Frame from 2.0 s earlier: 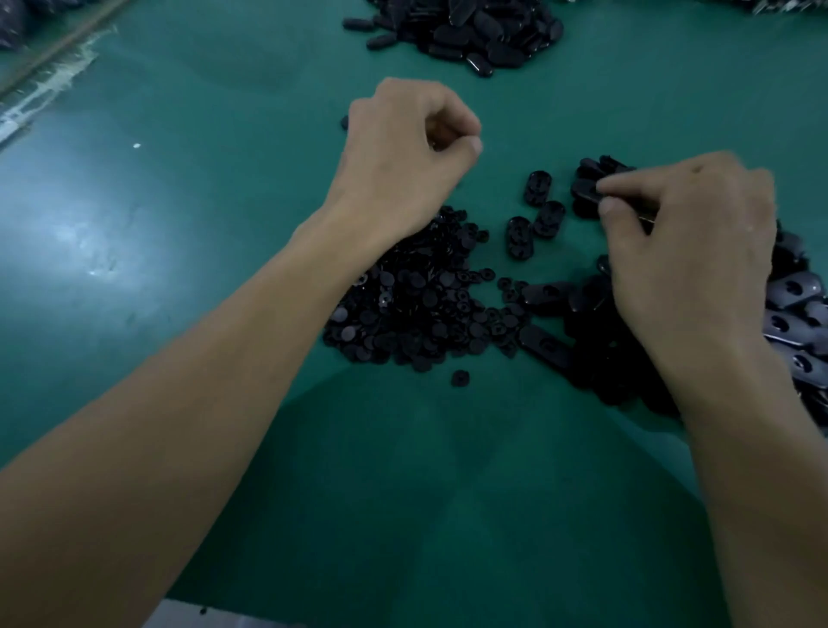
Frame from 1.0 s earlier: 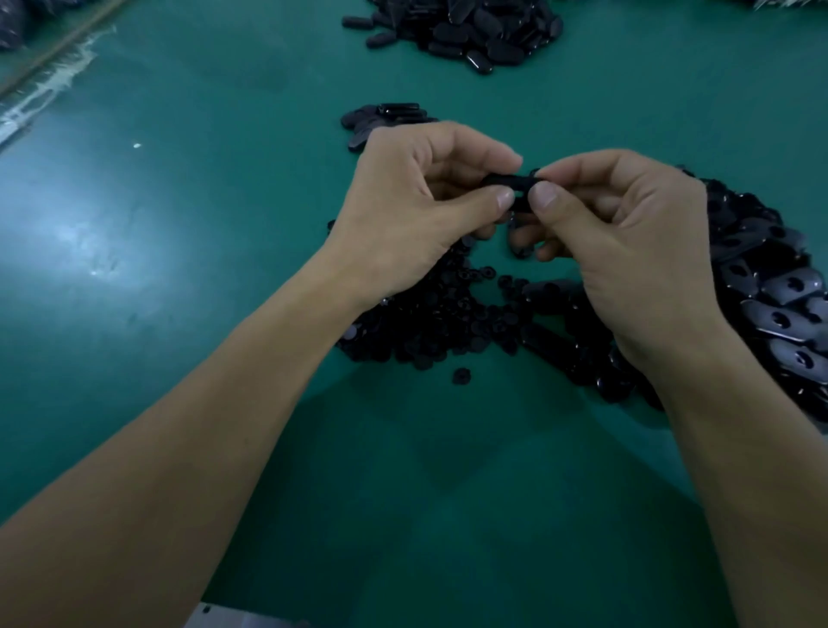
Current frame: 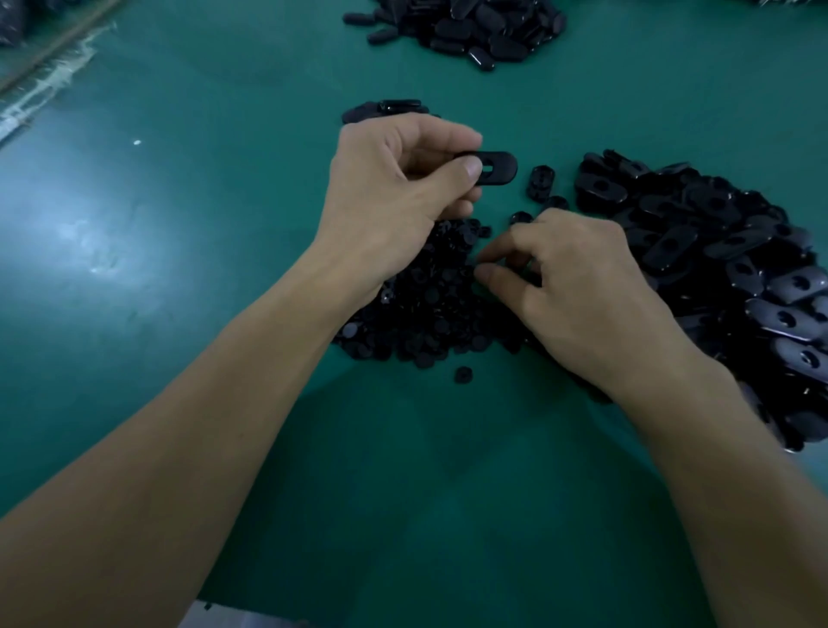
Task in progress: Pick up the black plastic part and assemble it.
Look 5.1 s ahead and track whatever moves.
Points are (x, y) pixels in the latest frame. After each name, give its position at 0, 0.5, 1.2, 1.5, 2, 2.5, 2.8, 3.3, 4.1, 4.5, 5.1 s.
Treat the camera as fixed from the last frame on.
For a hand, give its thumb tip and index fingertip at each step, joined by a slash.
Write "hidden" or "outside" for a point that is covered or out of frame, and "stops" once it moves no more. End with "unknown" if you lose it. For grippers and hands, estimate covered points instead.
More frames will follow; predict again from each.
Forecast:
black oval plastic shell: (486, 168) (488, 173) (489, 180) (494, 187) (511, 201) (514, 209) (515, 219) (482, 192) (513, 191) (523, 187) (511, 186)
left hand: (469, 170)/(475, 156) (470, 173)/(476, 160) (472, 178)/(478, 160) (477, 185)/(486, 162) (501, 207)/(511, 178) (508, 212)/(524, 191) (503, 227)/(523, 204) (485, 201)/(504, 174) (508, 209)/(514, 172) (517, 203)/(524, 163) (510, 203)/(514, 170)
right hand: (476, 261)/(479, 250) (491, 255)/(484, 258) (527, 211)/(512, 194) (520, 203)/(511, 191) (525, 200)/(536, 173) (526, 210)/(583, 200) (524, 215)/(583, 219) (518, 201)/(532, 194) (523, 197)/(527, 187) (528, 198)/(543, 186) (523, 198)/(531, 189)

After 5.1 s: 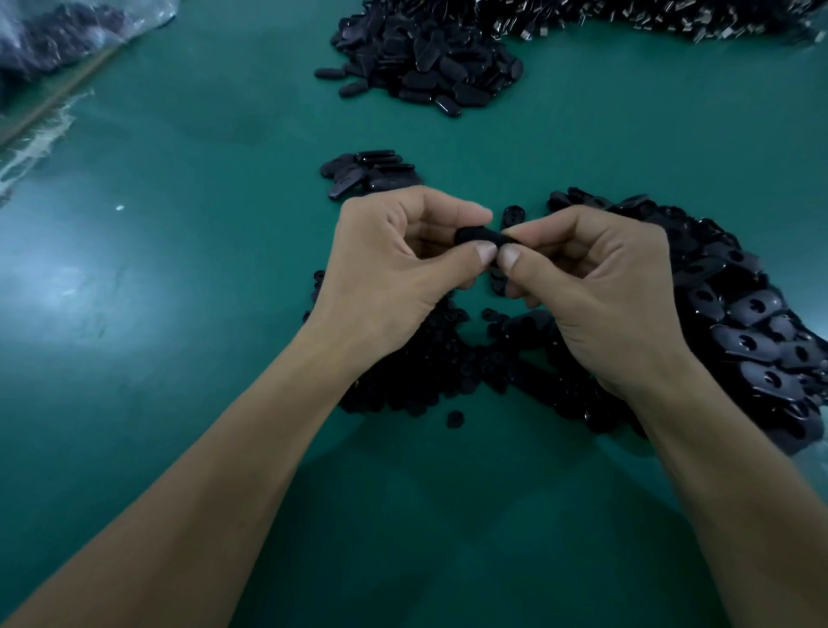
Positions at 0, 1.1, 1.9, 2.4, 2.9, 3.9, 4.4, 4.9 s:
black oval plastic shell: (485, 240) (374, 176) hidden hidden hidden hidden hidden hidden
black oval plastic shell: hidden (527, 253) (565, 272) (519, 239) (482, 265) (439, 228) (438, 224) (447, 236)
left hand: (486, 253)/(487, 227) (383, 167)/(373, 153) (396, 170)/(409, 175) (433, 218)/(434, 216) (468, 251)/(471, 237) (422, 225)/(433, 207) (419, 226)/(429, 205) (437, 234)/(445, 207)
right hand: (497, 249)/(504, 243) (560, 264)/(572, 246) (566, 266)/(550, 247) (526, 252)/(518, 220) (489, 270)/(514, 238) (456, 302)/(454, 302) (461, 301)/(469, 312) (487, 255)/(476, 249)

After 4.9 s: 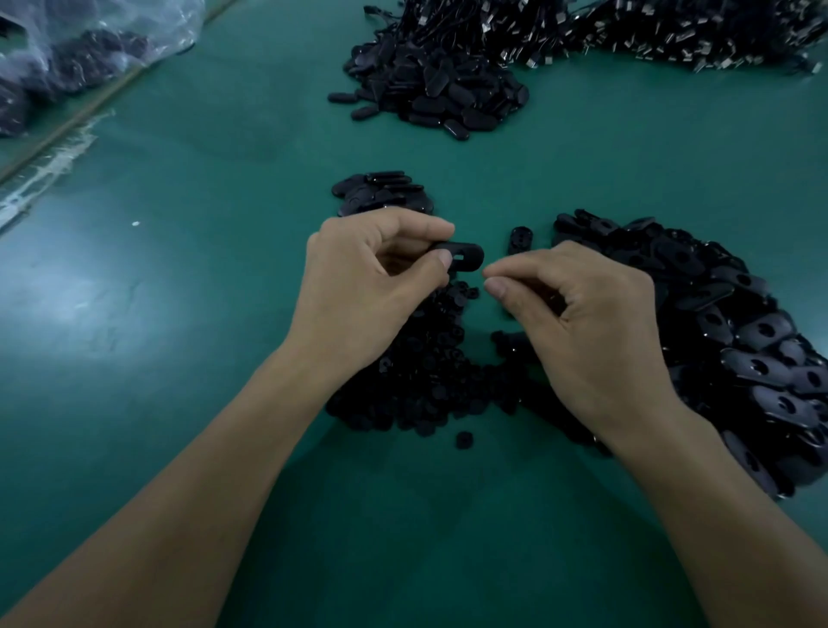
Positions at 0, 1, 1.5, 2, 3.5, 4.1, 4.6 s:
black oval plastic shell: (457, 256) (479, 276) (482, 278) (467, 276) (481, 273) (434, 229) (367, 188)
black oval plastic shell: (517, 296) (517, 296) (517, 296) (517, 296) (517, 296) (517, 296) (521, 312)
left hand: (447, 254)/(455, 229) (472, 276)/(493, 252) (472, 281)/(493, 261) (467, 282)/(477, 265) (483, 281)/(483, 253) (428, 229)/(423, 204) (368, 188)/(366, 167)
right hand: (496, 276)/(485, 270) (495, 271)/(487, 257) (487, 282)/(522, 277) (483, 284)/(514, 299) (491, 279)/(492, 281) (494, 291)/(493, 227) (495, 303)/(494, 306)

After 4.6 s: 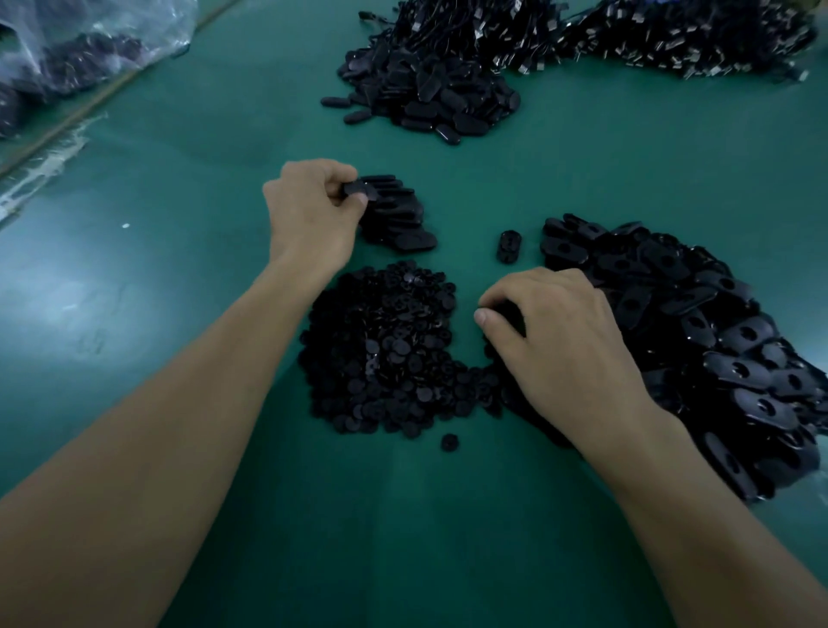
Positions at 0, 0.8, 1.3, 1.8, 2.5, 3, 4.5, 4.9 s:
black oval plastic shell: (507, 315) (511, 280) (474, 260) (447, 279) (422, 243) (422, 245) (442, 262) (450, 270)
left hand: (359, 191)/(357, 171) (479, 254)/(476, 235) (460, 251)/(461, 249) (477, 260)/(479, 245) (416, 225)/(423, 216) (410, 233)/(418, 218) (432, 250)/(445, 235) (440, 257)/(455, 243)
right hand: (483, 305)/(482, 309) (538, 255)/(520, 238) (482, 265)/(500, 237) (486, 276)/(473, 234) (425, 343)/(423, 326) (428, 342)/(438, 348) (466, 295)/(471, 301) (482, 277)/(476, 255)

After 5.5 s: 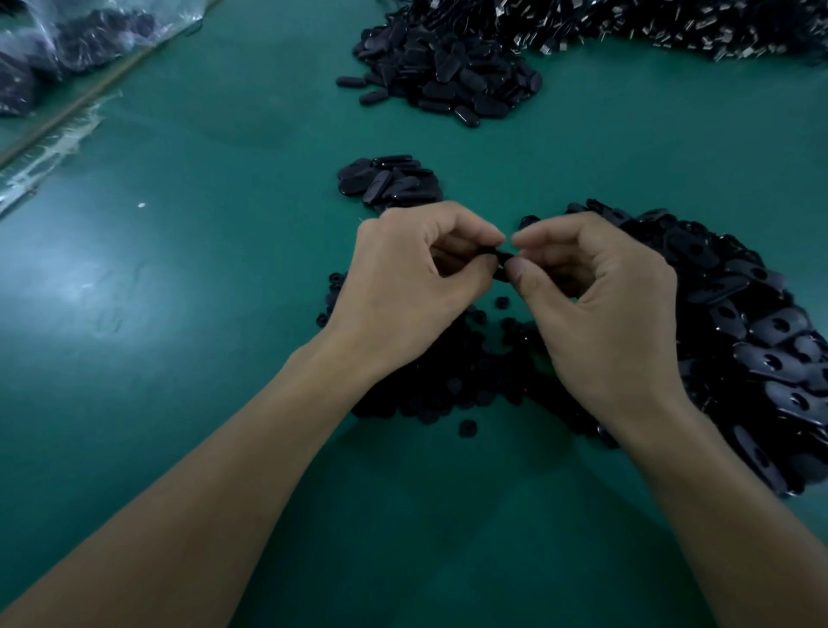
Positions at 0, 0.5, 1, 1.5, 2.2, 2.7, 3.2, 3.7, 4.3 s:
black oval plastic shell: (498, 263) (504, 261) (497, 271) (489, 257) (501, 251) (504, 253) (435, 202) (390, 179) hidden
left hand: (490, 259)/(503, 243) (490, 259)/(507, 243) (490, 279)/(507, 262) (491, 264)/(506, 232) (499, 267)/(493, 238) (501, 265)/(499, 235) (431, 210)/(419, 184) (384, 179)/(390, 164) (407, 186)/(418, 172)
right hand: (510, 257)/(510, 235) (511, 260)/(557, 256) (510, 267)/(555, 276) (512, 260)/(503, 224) (507, 261)/(513, 250) (513, 257)/(520, 251) (544, 268)/(547, 225) (575, 275)/(602, 256) (614, 267)/(594, 248)

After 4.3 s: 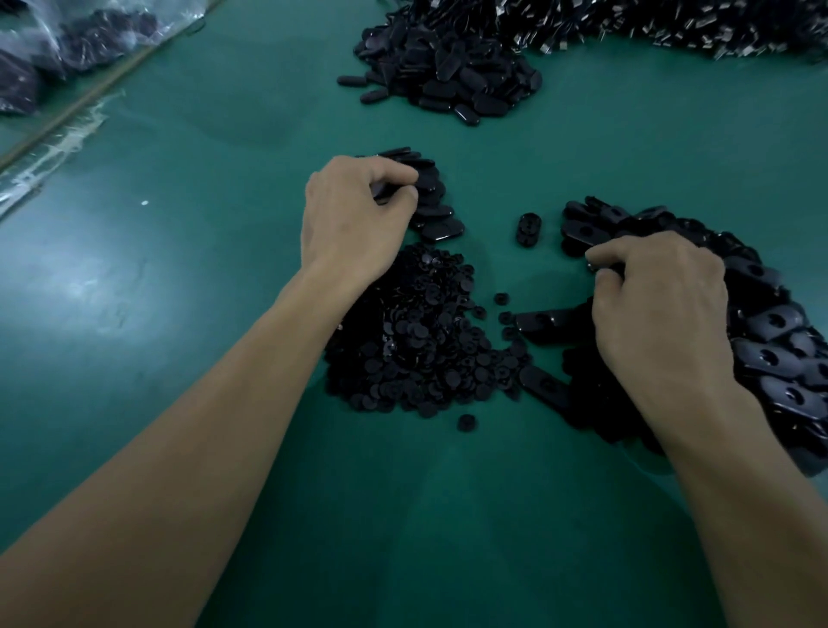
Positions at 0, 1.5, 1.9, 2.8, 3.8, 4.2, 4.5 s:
black oval plastic shell: (605, 267) (542, 237) (534, 251) (483, 188) (480, 195) (470, 206) (469, 208)
left hand: (407, 184)/(418, 170) (502, 218)/(508, 238) (507, 230)/(506, 232) (486, 212)/(489, 219) (459, 215)/(476, 196) (451, 207)/(469, 186) (451, 209)/(469, 189)
right hand: (613, 264)/(593, 245) (532, 240)/(543, 214) (505, 257)/(531, 224) (515, 257)/(500, 238) (465, 316)/(462, 313) (477, 296)/(480, 306) (473, 316)/(458, 308)

